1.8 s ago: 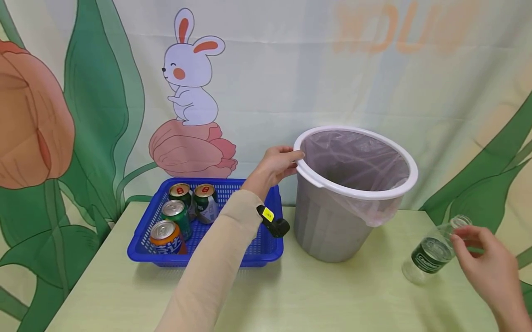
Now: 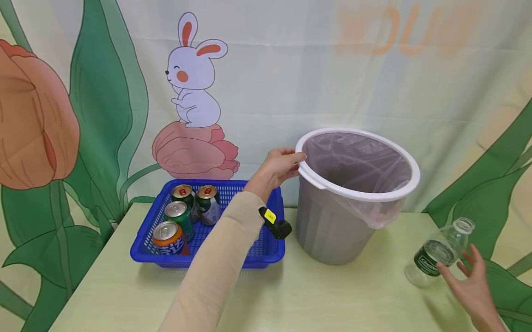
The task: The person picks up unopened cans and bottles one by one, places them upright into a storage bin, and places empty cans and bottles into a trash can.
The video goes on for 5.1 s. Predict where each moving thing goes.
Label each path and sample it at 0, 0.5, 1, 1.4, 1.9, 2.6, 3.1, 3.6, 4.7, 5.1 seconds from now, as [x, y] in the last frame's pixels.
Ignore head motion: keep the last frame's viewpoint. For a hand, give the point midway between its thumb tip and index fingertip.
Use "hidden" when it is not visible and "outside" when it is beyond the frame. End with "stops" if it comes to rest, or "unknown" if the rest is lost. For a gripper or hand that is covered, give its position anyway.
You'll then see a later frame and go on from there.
clear plastic bottle with green label: [435, 256] [435, 256] [435, 256] [435, 256] [435, 256] [436, 255] [435, 251] [436, 244] [445, 208] [447, 196]
right hand: [430, 244] [426, 243] [422, 244] [419, 243] [416, 243] [413, 242] [413, 238] [412, 232] [417, 202] [416, 194]

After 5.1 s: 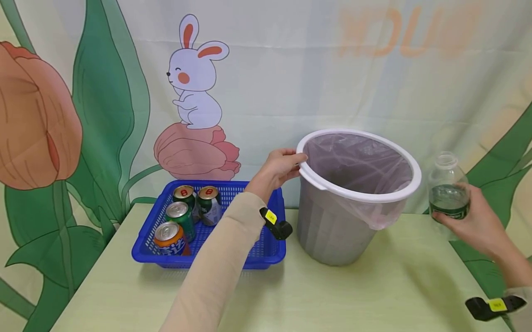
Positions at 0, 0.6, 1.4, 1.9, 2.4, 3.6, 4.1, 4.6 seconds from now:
clear plastic bottle with green label: [449, 198] [454, 175] [451, 148] [440, 134] [424, 125] [371, 127] [360, 134] [355, 141]
right hand: [417, 195] [417, 179] [418, 152] [407, 142] [393, 134] [353, 136] [344, 141] [339, 146]

